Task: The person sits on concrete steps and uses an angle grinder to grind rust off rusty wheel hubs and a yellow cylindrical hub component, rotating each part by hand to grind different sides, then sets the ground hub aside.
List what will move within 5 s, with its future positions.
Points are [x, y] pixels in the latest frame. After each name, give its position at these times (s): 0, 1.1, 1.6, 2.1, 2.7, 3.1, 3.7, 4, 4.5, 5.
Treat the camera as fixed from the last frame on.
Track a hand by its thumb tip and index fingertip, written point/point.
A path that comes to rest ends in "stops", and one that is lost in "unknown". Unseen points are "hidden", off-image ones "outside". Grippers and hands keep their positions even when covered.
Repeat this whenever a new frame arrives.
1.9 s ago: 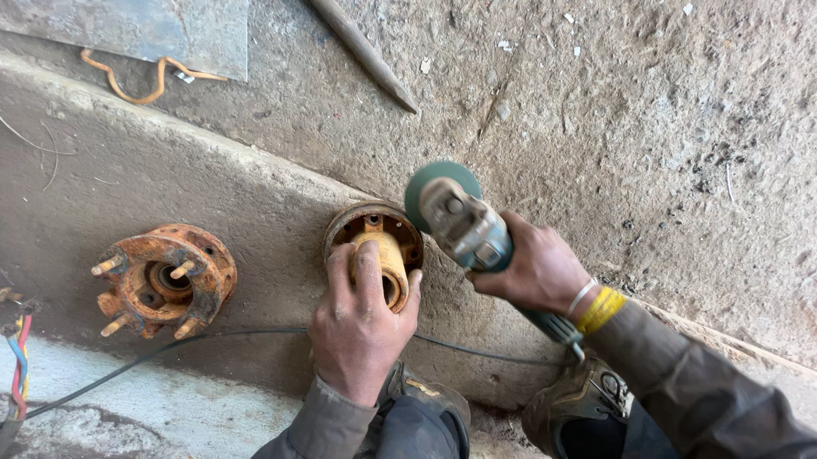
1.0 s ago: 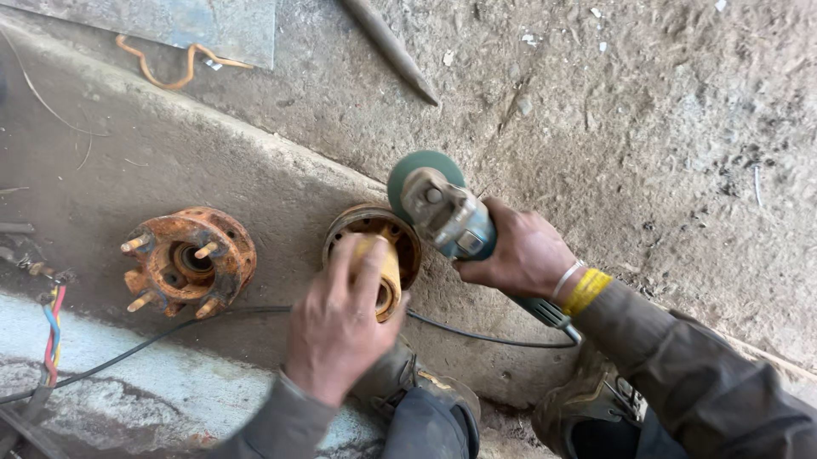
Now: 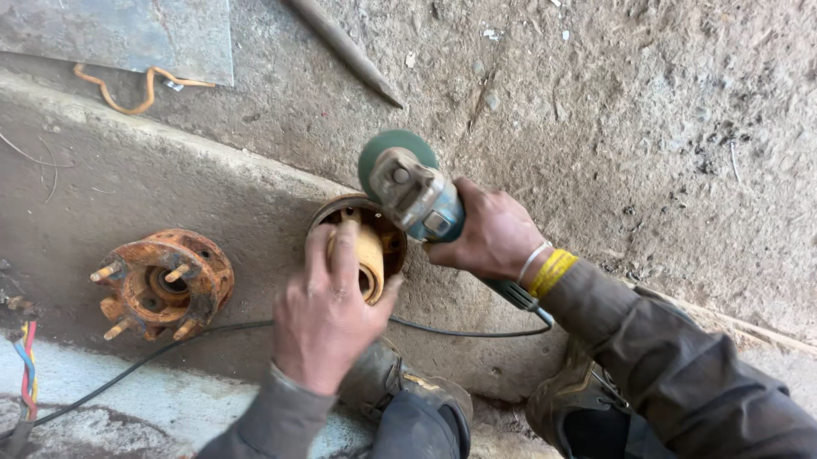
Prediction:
teal angle grinder: [431, 212] [437, 211] [466, 283] [413, 214] [473, 290] [452, 237] [467, 256] [474, 266] [403, 201] [470, 252]
left hand: [393, 275]/[342, 223] [400, 260]/[342, 240] [378, 310]/[360, 260] [388, 290]/[335, 254] [364, 304]/[368, 260] [360, 306]/[374, 256] [381, 296]/[343, 255] [367, 298]/[367, 252] [398, 290]/[335, 246] [352, 306]/[374, 263]
right hand: [435, 252]/[457, 204] [437, 252]/[460, 199] [466, 319]/[489, 270] [422, 254]/[434, 201] [474, 328]/[492, 277] [455, 275]/[472, 225] [464, 294]/[480, 236] [471, 304]/[491, 255] [410, 241]/[424, 187] [469, 291]/[481, 242]

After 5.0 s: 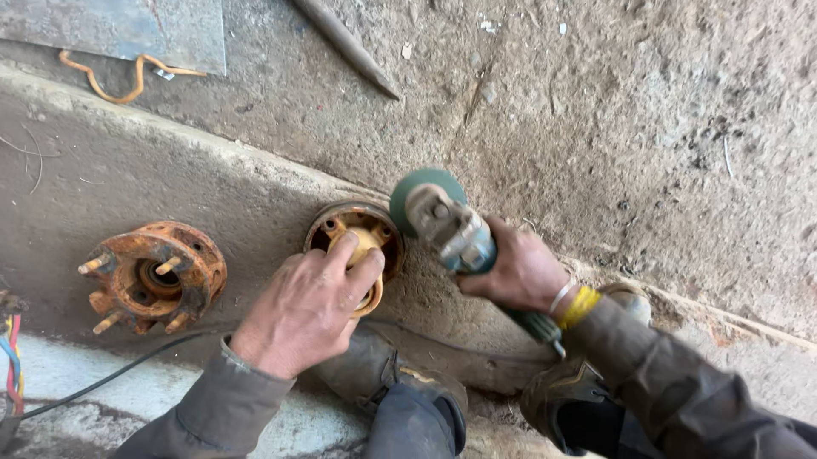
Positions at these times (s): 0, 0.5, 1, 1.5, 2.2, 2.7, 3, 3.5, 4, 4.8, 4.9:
teal angle grinder: [466, 246] [434, 211] [431, 223] [451, 228] [357, 211] [507, 241] [603, 242] [573, 245] [547, 262] [521, 286] [542, 276]
flanged hub with yellow cylindrical neck: [355, 252] [355, 253] [346, 254] [343, 254] [339, 270] [331, 273] [342, 267] [341, 223] [346, 254] [334, 315] [349, 296]
left hand: [348, 299]/[370, 256] [390, 289]/[344, 253] [384, 290]/[319, 244] [379, 284]/[323, 252] [379, 297]/[314, 277] [341, 333]/[349, 271] [358, 281]/[366, 247] [340, 258]/[298, 198] [362, 255]/[318, 219] [286, 320]/[291, 283] [303, 292]/[312, 276]
right hand: [465, 285]/[477, 236] [440, 254]/[454, 206] [436, 261]/[456, 213] [455, 267]/[465, 219] [377, 250]/[382, 191] [489, 272]/[500, 245] [584, 264]/[580, 238] [554, 271]/[549, 246] [529, 294]/[524, 275] [505, 327]/[505, 293] [522, 320]/[524, 294]

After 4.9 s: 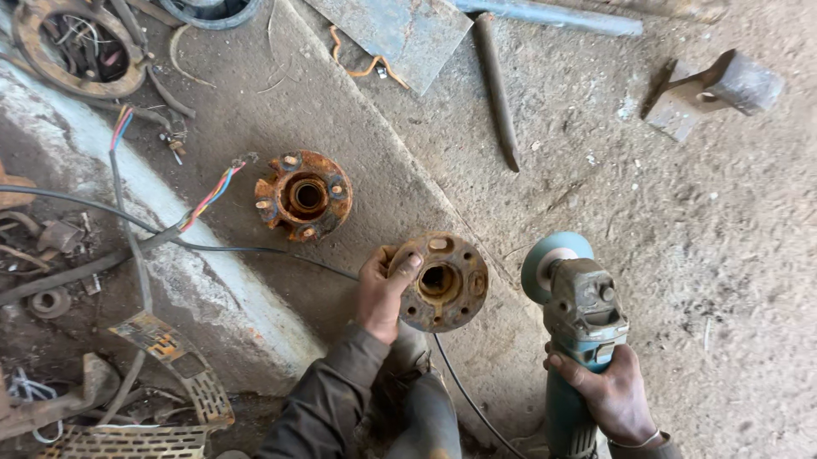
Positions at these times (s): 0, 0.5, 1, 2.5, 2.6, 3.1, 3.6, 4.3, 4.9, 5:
teal angle grinder: [582, 335] [561, 373] [542, 373] [560, 344] [555, 361] [548, 366] [545, 369] [539, 384] [539, 389] [546, 375]
flanged hub with yellow cylindrical neck: [439, 280] [452, 276] [454, 274] [453, 274] [455, 273] [452, 276] [448, 281] [445, 289] stops
left hand: [417, 258]/[410, 255] [426, 287]/[419, 269] [429, 291]/[410, 252] [429, 261]/[425, 226] [445, 236]/[444, 215] [450, 237]/[460, 221] [430, 247]/[434, 222] [433, 252]/[442, 237] [423, 261]/[428, 244] [423, 259]/[430, 242]
right hand: [557, 361]/[558, 346] [533, 398]/[550, 372] [519, 396]/[538, 364] [538, 370]/[550, 338] [532, 386]/[542, 348] [527, 393]/[538, 349] [522, 395]/[537, 354] [515, 407]/[538, 364] [521, 415]/[541, 372] [527, 405]/[538, 353]

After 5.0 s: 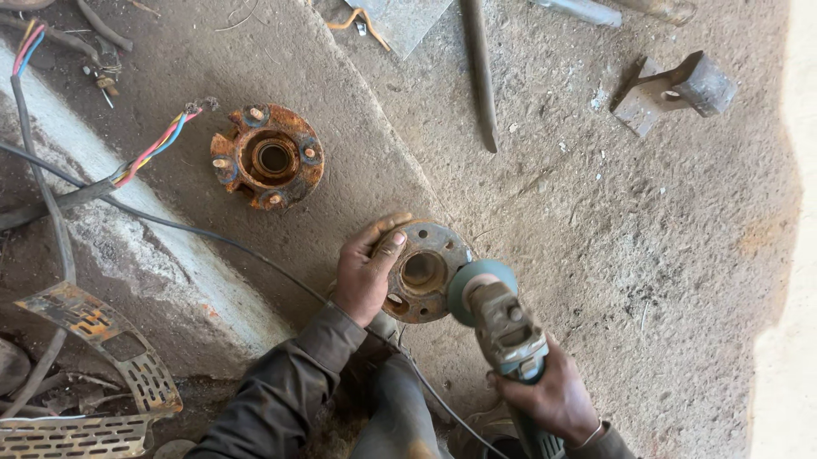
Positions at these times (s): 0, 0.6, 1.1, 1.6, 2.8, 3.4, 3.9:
teal angle grinder: [516, 354] [525, 346] [523, 360] [526, 367] [530, 360] [526, 368] [510, 387]
flanged hub with yellow cylindrical neck: [423, 272] [424, 276] [425, 281] [428, 284] stops
left hand: [401, 235]/[408, 218] [405, 244]/[409, 226] [432, 238]/[438, 222] [405, 247]/[411, 231] [393, 254]/[405, 242] [421, 240]/[421, 225] [435, 246]/[438, 226]
right hand: [497, 384]/[507, 334] [503, 371]/[517, 338] [505, 386]/[519, 352] [507, 393]/[517, 347] [512, 389]/[526, 341] [510, 395]/[521, 334] [500, 417]/[514, 351]

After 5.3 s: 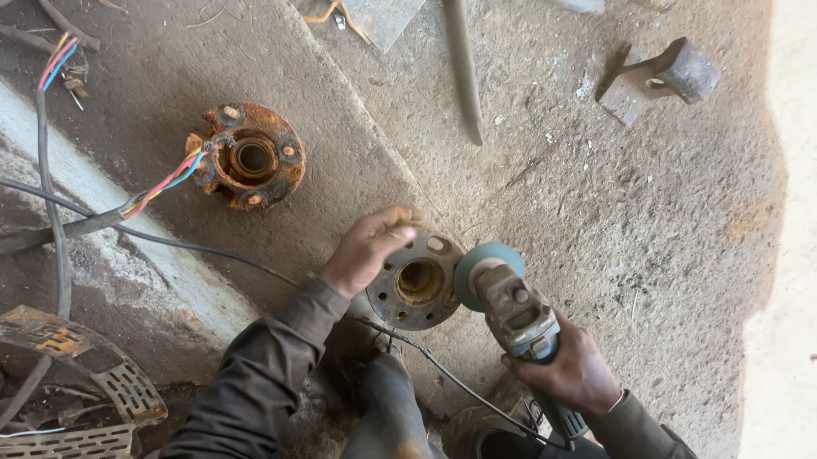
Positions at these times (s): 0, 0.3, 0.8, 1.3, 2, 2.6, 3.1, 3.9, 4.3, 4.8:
teal angle grinder: [527, 333] [514, 365] [504, 376] [503, 376] [515, 364] [517, 361] [511, 371] [519, 353] stops
flanged hub with yellow cylindrical neck: [417, 279] [419, 279] [421, 277] [427, 276] [426, 276] [426, 277] [435, 270] [416, 268] [414, 271] [413, 275]
left hand: [410, 230]/[425, 222] [411, 231]/[418, 222] [424, 229]/[423, 216] [385, 249]/[390, 235] [396, 229]/[413, 224] [446, 235]/[443, 222] [403, 245]/[398, 228] [374, 258]/[363, 228] [425, 218]/[431, 189] [380, 251]/[372, 225]
right hand: [510, 363]/[521, 318] [500, 398]/[509, 332] [496, 405]/[498, 342] [495, 407]/[502, 349] [501, 393]/[510, 341] [501, 393]/[511, 334] [506, 405]/[503, 345] [506, 383]/[515, 323] stops

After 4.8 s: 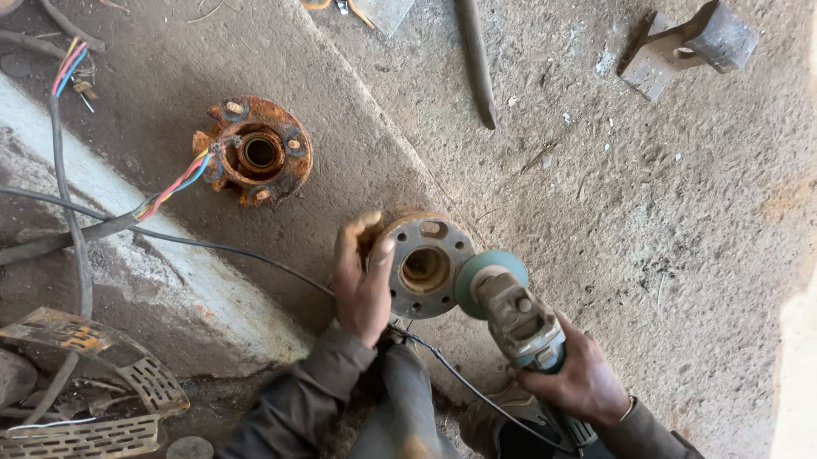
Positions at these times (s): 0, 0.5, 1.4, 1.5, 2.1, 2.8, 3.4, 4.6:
teal angle grinder: [531, 342] [528, 346] [534, 358] [540, 357] [539, 354] [530, 356] [540, 350] [540, 354]
flanged hub with yellow cylindrical neck: [424, 266] [422, 270] [441, 267] [446, 269] [438, 268] [429, 275] [434, 288] [433, 289]
left hand: [389, 243]/[381, 216] [413, 229]/[414, 206] [385, 260]/[372, 228] [388, 250]/[368, 216] [409, 225]/[414, 215] [429, 225]/[426, 209] [453, 235]/[444, 237] [410, 254]/[399, 227]
right hand: [524, 377]/[526, 317] [513, 381]/[523, 324] [525, 392]/[522, 336] [530, 393]/[527, 334] [530, 390]/[528, 333] [518, 391]/[521, 336] [530, 385]/[527, 335] [525, 387]/[531, 337]

